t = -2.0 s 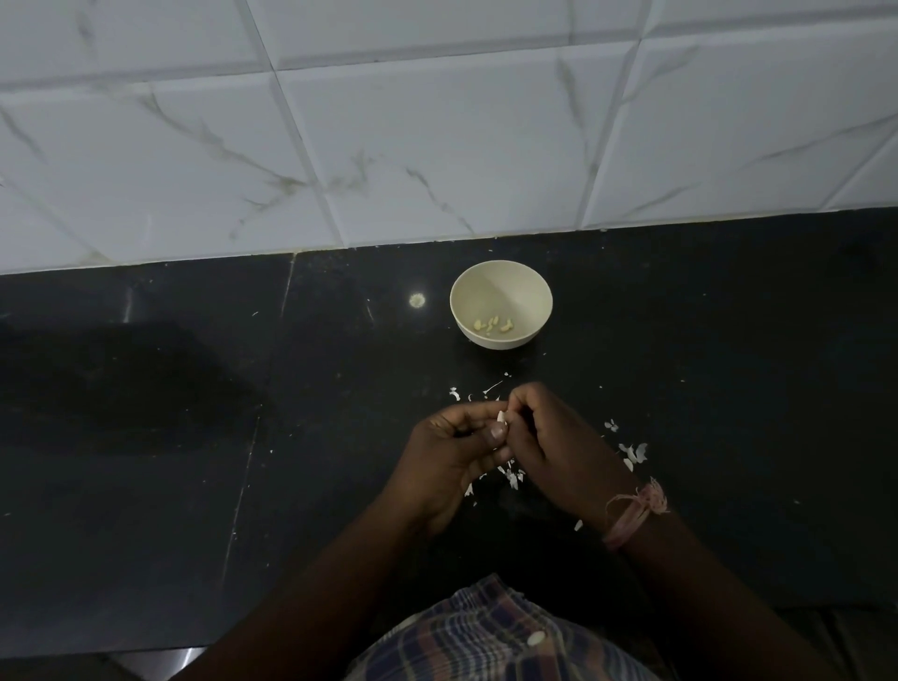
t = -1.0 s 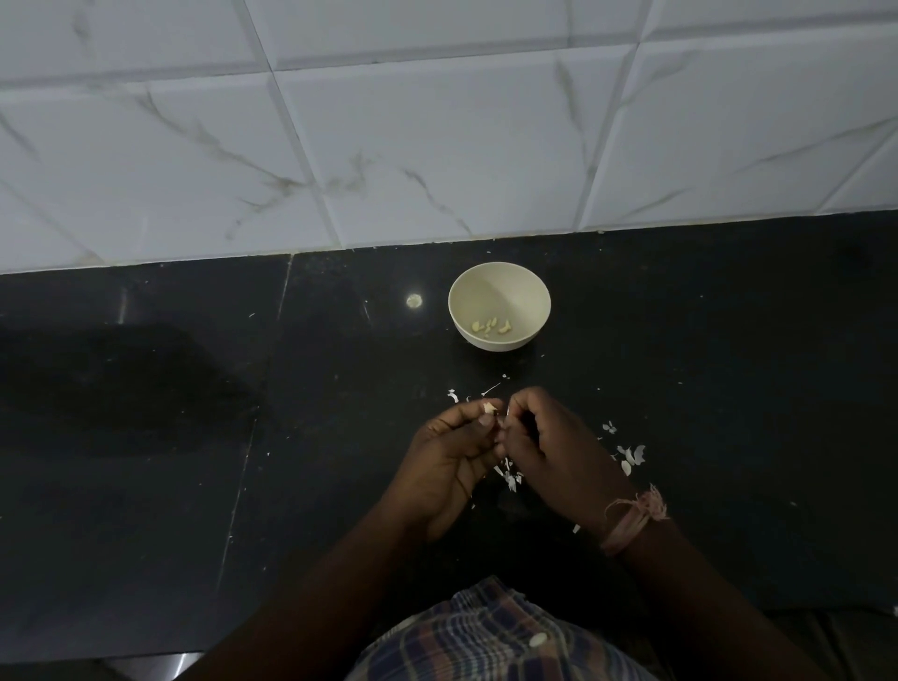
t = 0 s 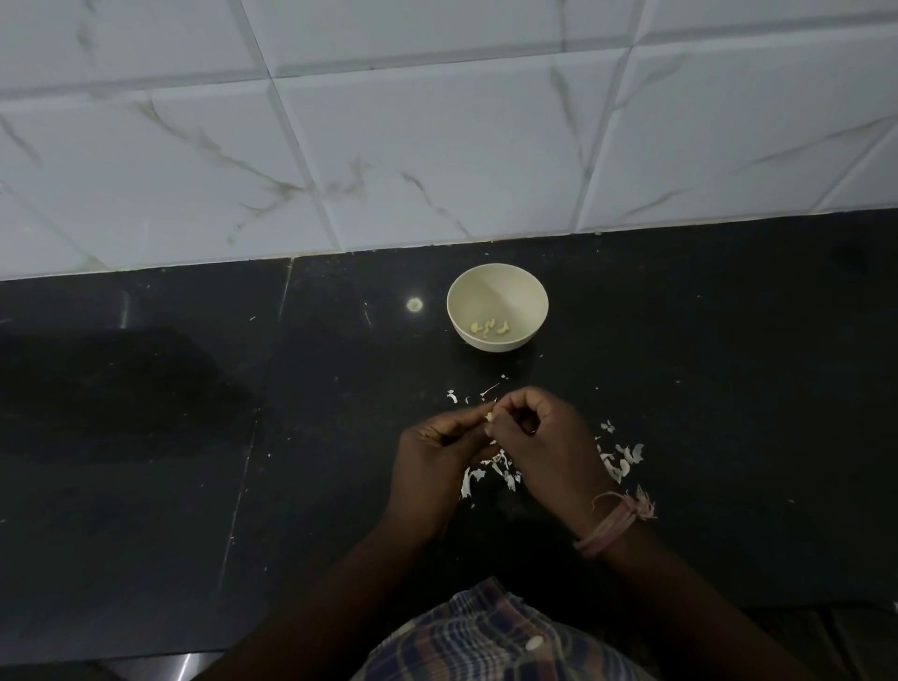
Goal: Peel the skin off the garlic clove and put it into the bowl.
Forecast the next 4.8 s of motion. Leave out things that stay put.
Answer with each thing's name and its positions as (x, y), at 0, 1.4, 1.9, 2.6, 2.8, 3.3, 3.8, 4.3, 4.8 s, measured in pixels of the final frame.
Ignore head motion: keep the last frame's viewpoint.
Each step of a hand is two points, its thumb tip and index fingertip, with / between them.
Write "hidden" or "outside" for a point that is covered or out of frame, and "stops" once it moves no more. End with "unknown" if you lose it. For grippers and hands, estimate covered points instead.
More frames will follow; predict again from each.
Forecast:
left hand: (492, 425)/(500, 405) (477, 414)/(490, 408) (490, 414)/(497, 405) (485, 417)/(487, 405) (485, 417)/(487, 407) (497, 422)/(505, 414) (500, 428)/(510, 415) (498, 433)/(506, 415) (501, 431)/(491, 421)
right hand: (493, 416)/(494, 418) (505, 410)/(499, 407) (505, 422)/(501, 423) (506, 423)/(498, 421) (501, 423)/(498, 422) (505, 433)/(507, 433) (502, 433)/(513, 437) (542, 395)/(541, 433) (506, 423)/(500, 420)

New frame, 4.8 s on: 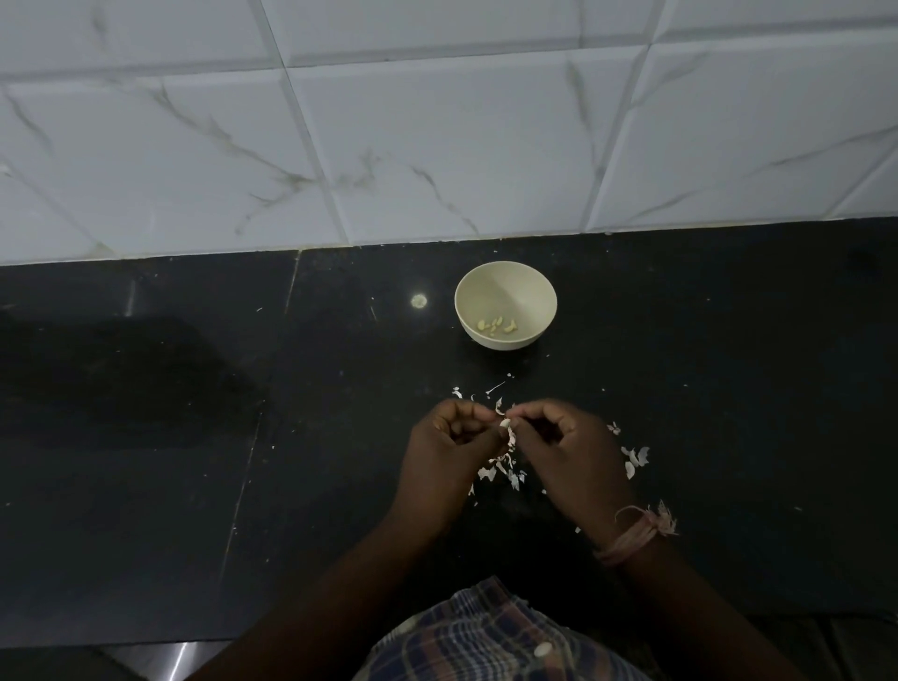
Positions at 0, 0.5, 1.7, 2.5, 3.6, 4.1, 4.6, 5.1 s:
left hand: (507, 430)/(498, 419) (509, 432)/(505, 421) (502, 433)/(492, 411) (496, 440)/(492, 429) (504, 424)/(506, 409) (504, 423)/(504, 404) (492, 416)/(496, 409) (494, 421)/(489, 409)
right hand: (512, 422)/(507, 418) (518, 427)/(514, 431) (512, 430)/(504, 426) (504, 443)/(505, 443) (517, 420)/(518, 429) (544, 413)/(534, 425) (519, 419)/(521, 426) (501, 424)/(502, 419)

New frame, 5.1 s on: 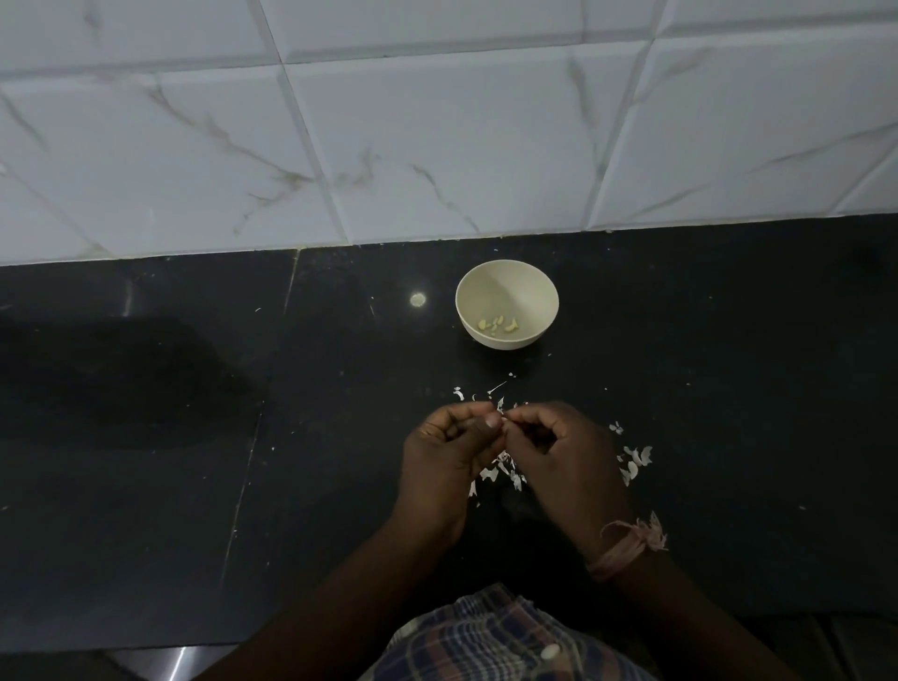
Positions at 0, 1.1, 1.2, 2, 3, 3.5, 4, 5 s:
small garlic clove: (502, 418) (511, 420) (512, 420) (504, 412) (510, 409) (503, 404) (506, 395) (507, 367)
left hand: (497, 422)/(491, 409) (500, 425)/(503, 406) (500, 419)/(507, 402) (494, 415)/(490, 388) (505, 412)/(498, 390) (499, 407)/(489, 382) (502, 400)/(492, 378) (504, 374)/(493, 352)
right hand: (504, 425)/(505, 419) (522, 418)/(517, 425) (522, 417)/(517, 424) (537, 426)/(524, 424) (518, 410)/(509, 414) (508, 408)/(505, 407) (509, 400)/(508, 403) (511, 366)/(503, 369)

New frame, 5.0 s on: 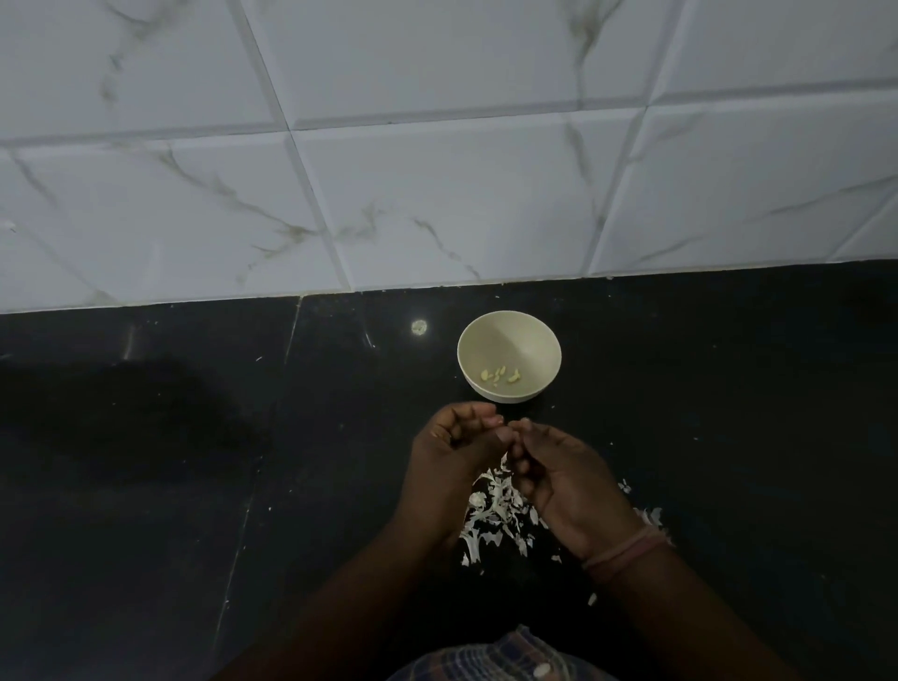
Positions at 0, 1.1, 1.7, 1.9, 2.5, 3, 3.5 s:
small garlic clove: (511, 431) (521, 373) hidden hidden hidden hidden hidden
left hand: (508, 439)/(496, 416) (483, 458)/(497, 442) (517, 473)/(529, 468) (503, 484)/(522, 463) (584, 530)/(613, 523) (599, 537)/(608, 518) (597, 532)/(605, 514)
right hand: (515, 429)/(506, 433) (528, 378)/(522, 369) (520, 495)/(512, 487) (558, 516)/(549, 518) (632, 521)/(623, 518) (633, 545)/(620, 545) (601, 525)/(600, 517)

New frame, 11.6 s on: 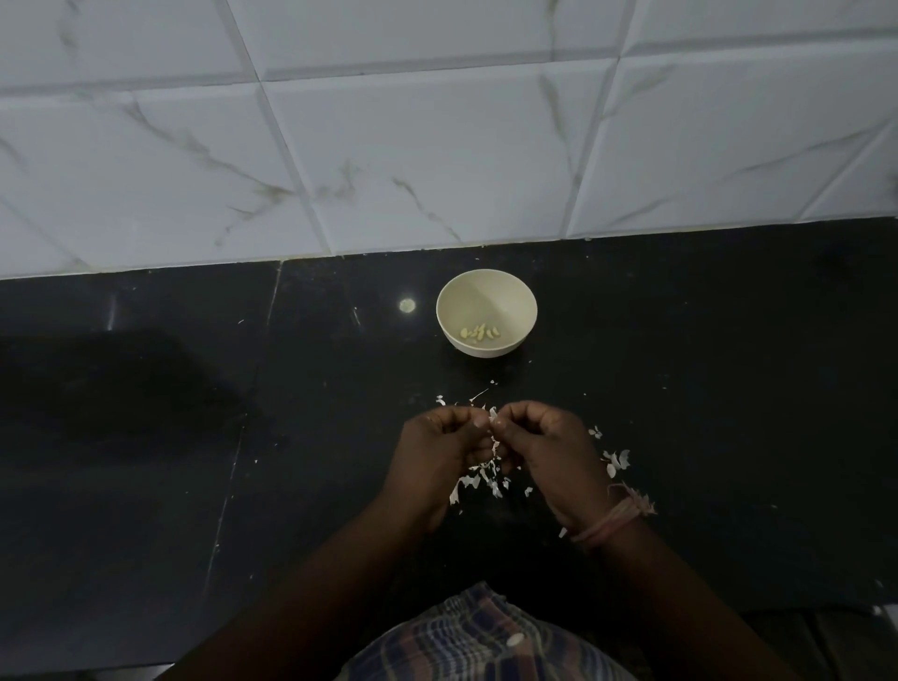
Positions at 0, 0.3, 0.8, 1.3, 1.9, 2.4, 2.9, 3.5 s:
left hand: (482, 422)/(495, 423) (485, 434)/(500, 438) (484, 428)/(500, 431) (498, 436)/(508, 437) (500, 426)/(500, 424) (487, 433)/(486, 424) (488, 431)/(488, 419) (475, 425)/(485, 419)
right hand: (487, 436)/(489, 439) (488, 437)/(490, 439) (501, 436)/(496, 437) (507, 415)/(500, 420) (532, 410)/(515, 409) (502, 423)/(502, 426) (497, 425)/(492, 407) (489, 427)/(488, 418)

